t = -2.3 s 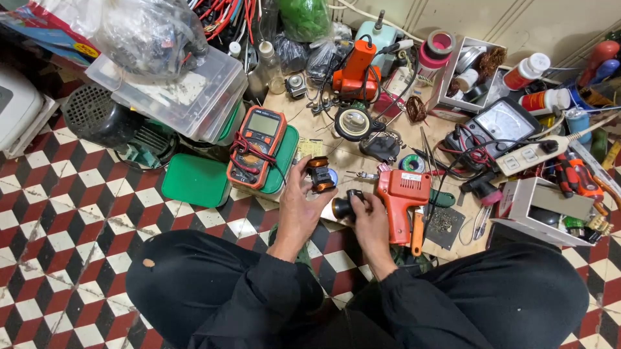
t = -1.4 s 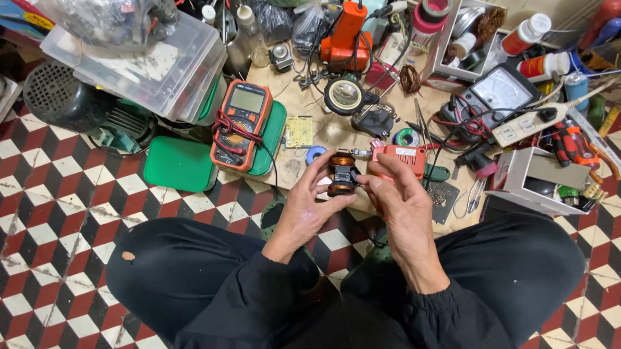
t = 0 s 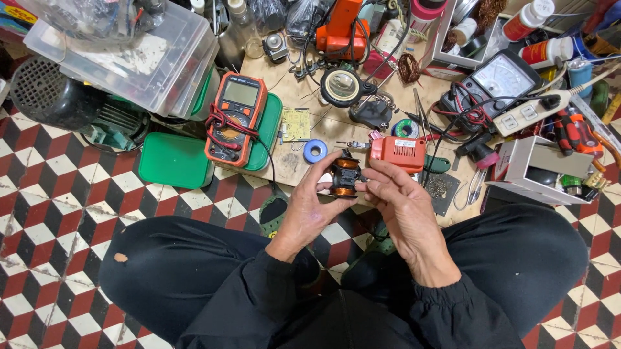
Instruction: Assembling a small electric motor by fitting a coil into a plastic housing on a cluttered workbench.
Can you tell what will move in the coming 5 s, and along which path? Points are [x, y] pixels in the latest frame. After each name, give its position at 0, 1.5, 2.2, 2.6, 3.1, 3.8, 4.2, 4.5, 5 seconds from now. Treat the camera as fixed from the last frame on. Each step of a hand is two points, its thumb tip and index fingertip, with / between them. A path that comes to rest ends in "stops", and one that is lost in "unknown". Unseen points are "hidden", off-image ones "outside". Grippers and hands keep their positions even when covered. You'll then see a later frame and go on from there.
black plastic housing with copper-orange rings: [344, 177] [344, 181] [344, 182] [345, 181] [348, 175] [345, 176] [348, 178] [349, 178] [330, 178]
left hand: [360, 202]/[342, 150] [338, 179]/[348, 182] [342, 180]/[349, 177] [345, 183]/[347, 175] [361, 200]/[343, 159] [362, 203]/[338, 154] [365, 205]/[340, 156] [367, 205]/[341, 158] [348, 192]/[317, 162]
right hand: [371, 186]/[373, 160] [358, 170]/[353, 166] [362, 170]/[355, 169] [362, 172]/[357, 172] [362, 176]/[358, 176] [368, 184]/[363, 183] [362, 182]/[362, 184] [369, 176]/[362, 179] [335, 198]/[342, 171]

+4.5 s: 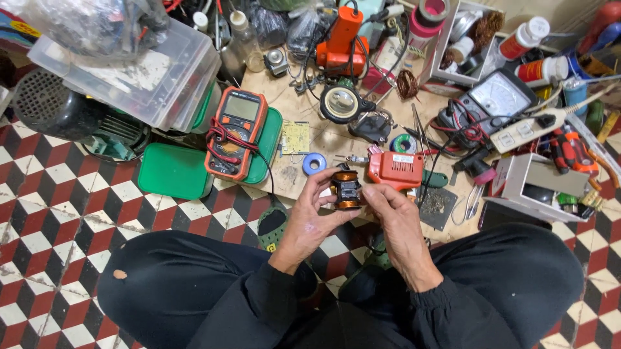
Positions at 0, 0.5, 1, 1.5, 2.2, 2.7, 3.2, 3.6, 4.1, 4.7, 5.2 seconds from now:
black plastic housing with copper-orange rings: [346, 189] [328, 189] [345, 187] [343, 188] [348, 185] [347, 191] [346, 191] [340, 195] stops
left hand: [364, 217]/[339, 169] [346, 203]/[316, 173] [340, 204]/[329, 161] [339, 197]/[331, 167] [341, 198]/[335, 169] [342, 198]/[333, 178] [344, 197]/[334, 174] [349, 206]/[341, 182] [351, 211]/[342, 183] stops
right hand: [366, 188]/[359, 191] [333, 209]/[340, 182] [345, 211]/[355, 174] [343, 210]/[353, 175] [352, 202]/[359, 179] [364, 197]/[363, 181] [360, 198]/[363, 177] [349, 205]/[354, 175] [346, 211]/[353, 170] [347, 216]/[358, 170] [349, 215]/[359, 169]

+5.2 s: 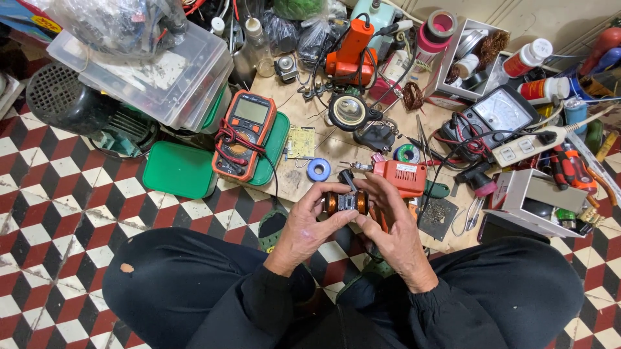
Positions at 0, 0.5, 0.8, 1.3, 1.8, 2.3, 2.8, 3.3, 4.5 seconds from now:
left hand: [359, 218]/[350, 191] [356, 218]/[351, 191] [356, 218]/[352, 193] [353, 212]/[347, 189] [331, 188]/[340, 178] [327, 186]/[339, 176] [320, 184]/[340, 173] [328, 194]/[337, 165] [304, 186]/[321, 159]

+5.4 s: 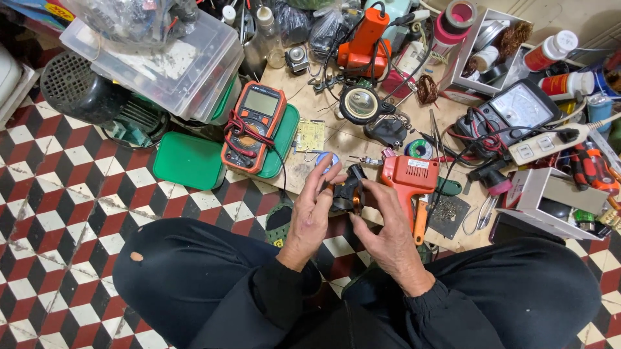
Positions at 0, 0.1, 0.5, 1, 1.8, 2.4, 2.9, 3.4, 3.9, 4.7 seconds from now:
black plastic housing with copper-orange rings: [344, 197] [342, 202] [351, 199] [328, 209] [307, 211] [347, 205] [374, 206] [387, 203] [369, 192] [352, 188]
black lamp head with gold rim: [356, 174] [356, 174] [356, 174] [356, 174] [353, 181] [373, 176] [426, 182] outside outside [568, 190]
left hand: [329, 193]/[331, 153] [329, 195]/[329, 156] [327, 191]/[341, 175] [309, 177]/[337, 183] [278, 186]/[296, 197] [340, 180]/[362, 168] [365, 174]/[392, 171] [376, 172]/[401, 181] [355, 167]/[380, 179] [328, 166]/[348, 174]
right hand: [351, 215]/[363, 177] [351, 218]/[361, 180] [365, 210]/[367, 181] [341, 223]/[343, 196] [355, 193]/[368, 181] [383, 194]/[385, 171] [445, 188]/[440, 169] outside outside [551, 198]/[605, 173]

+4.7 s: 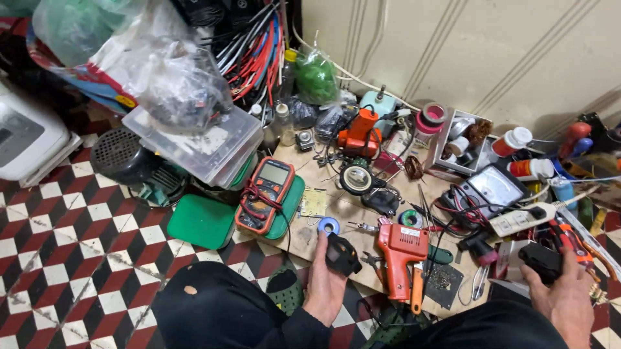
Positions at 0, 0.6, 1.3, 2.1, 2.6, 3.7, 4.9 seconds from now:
black plastic housing with copper-orange rings: [342, 255] [350, 256] [347, 256] [341, 249] [307, 242] [317, 240] [242, 211]
black lamp head with gold rim: [540, 262] [438, 225] stops
left hand: [320, 234]/[338, 242] [343, 244]/[343, 228] [327, 244]/[341, 237] [253, 196]/[243, 198] [275, 209]/[243, 180] [275, 206]/[245, 176] [245, 210]/[251, 179]
right hand: [527, 270]/[568, 247] [341, 279]/[357, 235] [334, 277]/[358, 238] [333, 254]/[337, 238] [298, 242]/[307, 229] [301, 249]/[321, 219] [424, 288]/[419, 271]

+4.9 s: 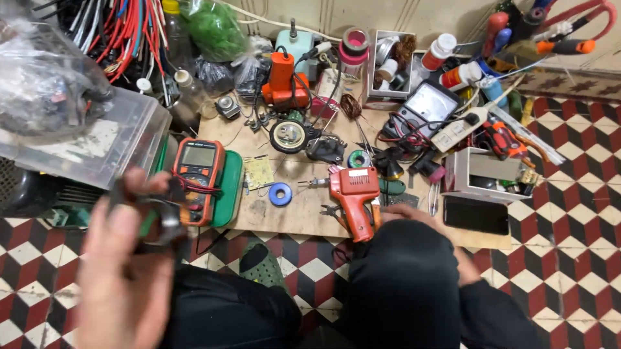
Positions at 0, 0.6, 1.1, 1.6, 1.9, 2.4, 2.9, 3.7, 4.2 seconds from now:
black plastic housing with copper-orange rings: [150, 215] [288, 233] [323, 215] [330, 211] [336, 213] [327, 212] stops
red-orange soldering gun with white label: [355, 191] [423, 200] [494, 301] hidden hidden hidden hidden hidden hidden
bright orange soldering gun wrapped in black cord: [284, 84] [284, 84] [284, 84] [284, 84] [284, 84] [284, 84] [302, 78] [305, 96] [307, 102]
helping-hands magnifier stand: [288, 136] [288, 136] [288, 136] [288, 136] [288, 136] [336, 142] [357, 115] stops
left hand: [132, 218]/[144, 176] [312, 233]/[289, 223] [337, 226]/[321, 201] [339, 224]/[333, 199] [347, 212]/[332, 192] [296, 128]/[293, 119] [305, 80]/[291, 59] [303, 114]/[306, 89] [300, 128]/[309, 104]
right hand: [393, 225]/[386, 211] [410, 239]/[407, 232] [479, 312]/[475, 323] unknown

